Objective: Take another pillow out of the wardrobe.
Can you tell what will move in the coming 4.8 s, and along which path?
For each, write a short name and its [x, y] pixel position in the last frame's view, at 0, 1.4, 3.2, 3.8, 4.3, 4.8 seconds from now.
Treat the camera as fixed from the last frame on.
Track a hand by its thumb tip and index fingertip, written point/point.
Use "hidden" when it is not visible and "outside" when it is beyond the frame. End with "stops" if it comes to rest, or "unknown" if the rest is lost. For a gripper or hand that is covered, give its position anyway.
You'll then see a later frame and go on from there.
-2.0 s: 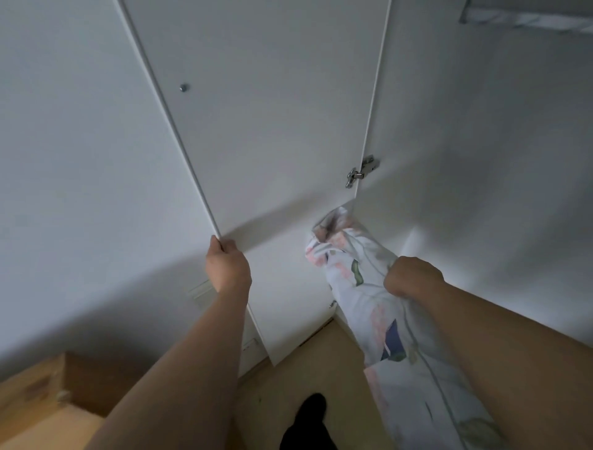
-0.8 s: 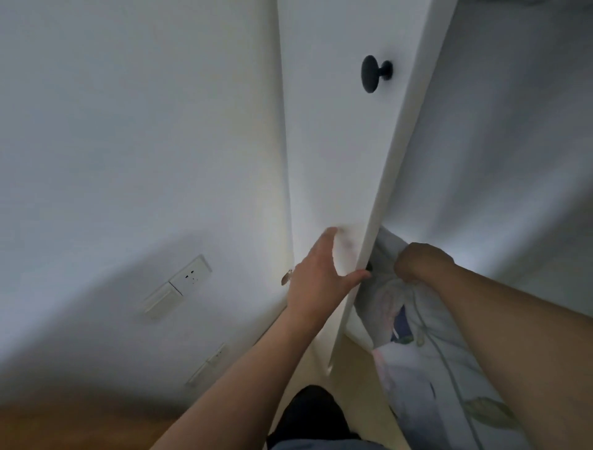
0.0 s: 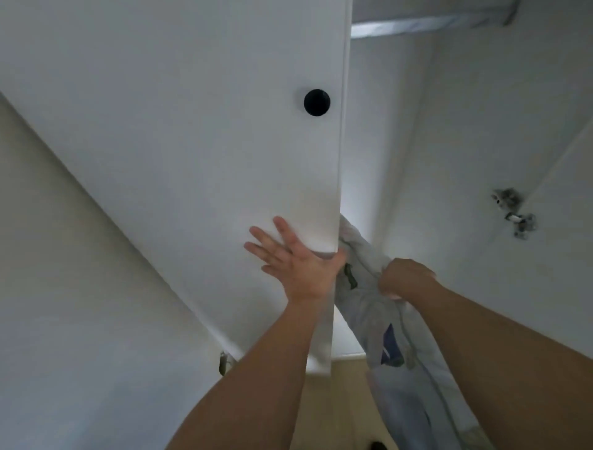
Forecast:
floral pillow: [398, 348] outside outside outside outside [411, 428]
white wardrobe door with black knob: [222, 158] [209, 120] stops
white wardrobe door with black knob: [547, 269] [547, 269] hidden hidden [473, 155] [457, 143]
left hand: [347, 249]/[271, 220] outside/[564, 214] unknown
right hand: [387, 284]/[397, 276] outside outside outside [499, 427]/[510, 417] [436, 394]/[443, 394]

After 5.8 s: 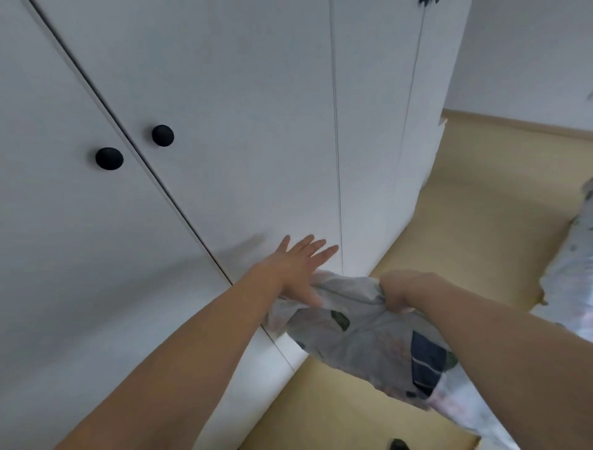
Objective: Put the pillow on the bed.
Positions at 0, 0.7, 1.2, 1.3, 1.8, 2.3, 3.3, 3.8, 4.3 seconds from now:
floral pillow: [389, 348] [591, 306] outside outside outside outside outside outside outside
left hand: [323, 302]/[334, 244] [530, 235]/[527, 238] outside outside outside outside outside outside outside
right hand: [393, 300]/[393, 298] outside outside outside outside outside outside outside outside

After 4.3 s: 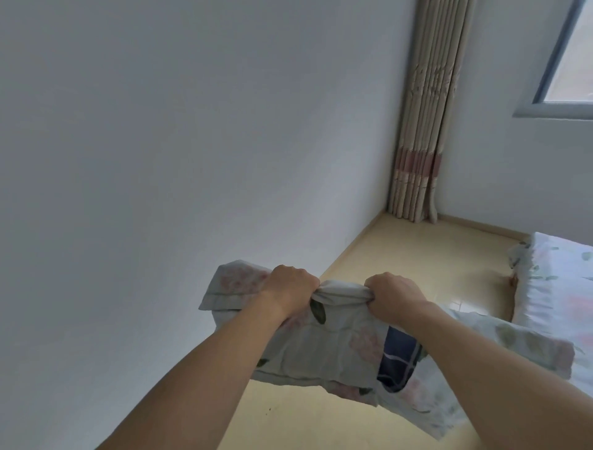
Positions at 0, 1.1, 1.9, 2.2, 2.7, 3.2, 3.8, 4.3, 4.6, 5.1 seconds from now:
floral pillow: [361, 343] [401, 200] [427, 163] [445, 150] [463, 140] [496, 131] [562, 129] outside outside outside
left hand: [303, 283]/[308, 289] [382, 170]/[383, 175] [414, 143]/[414, 145] [431, 133]/[432, 135] [454, 124]/[454, 126] [492, 116]/[492, 118] [567, 113]/[567, 115] outside outside outside
right hand: [376, 298]/[377, 302] [415, 181]/[413, 183] [441, 150]/[440, 151] [458, 139]/[457, 139] [478, 129]/[477, 130] [514, 121]/[512, 122] [585, 121]/[583, 122] outside outside outside

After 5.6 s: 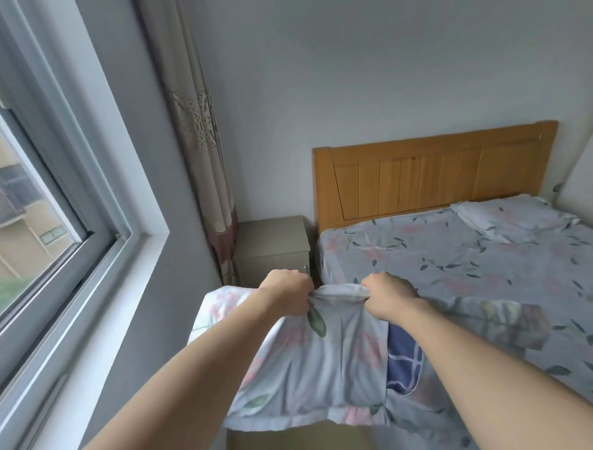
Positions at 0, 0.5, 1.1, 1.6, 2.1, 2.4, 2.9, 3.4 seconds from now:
floral pillow: [357, 357] [337, 262] [346, 209] [355, 197] [380, 189] [382, 213] [387, 240] [392, 240]
left hand: [301, 298]/[298, 296] [310, 228]/[308, 230] [331, 194]/[326, 194] [353, 185]/[349, 187] [374, 178]/[375, 178] [375, 226]/[381, 222] [408, 232]/[407, 234] [401, 210]/[399, 212]
right hand: [377, 298]/[374, 299] [356, 233]/[355, 233] [363, 193]/[361, 193] [377, 188]/[375, 189] [398, 182]/[395, 181] [402, 221]/[399, 222] [428, 243]/[432, 244] [434, 234]/[435, 236]

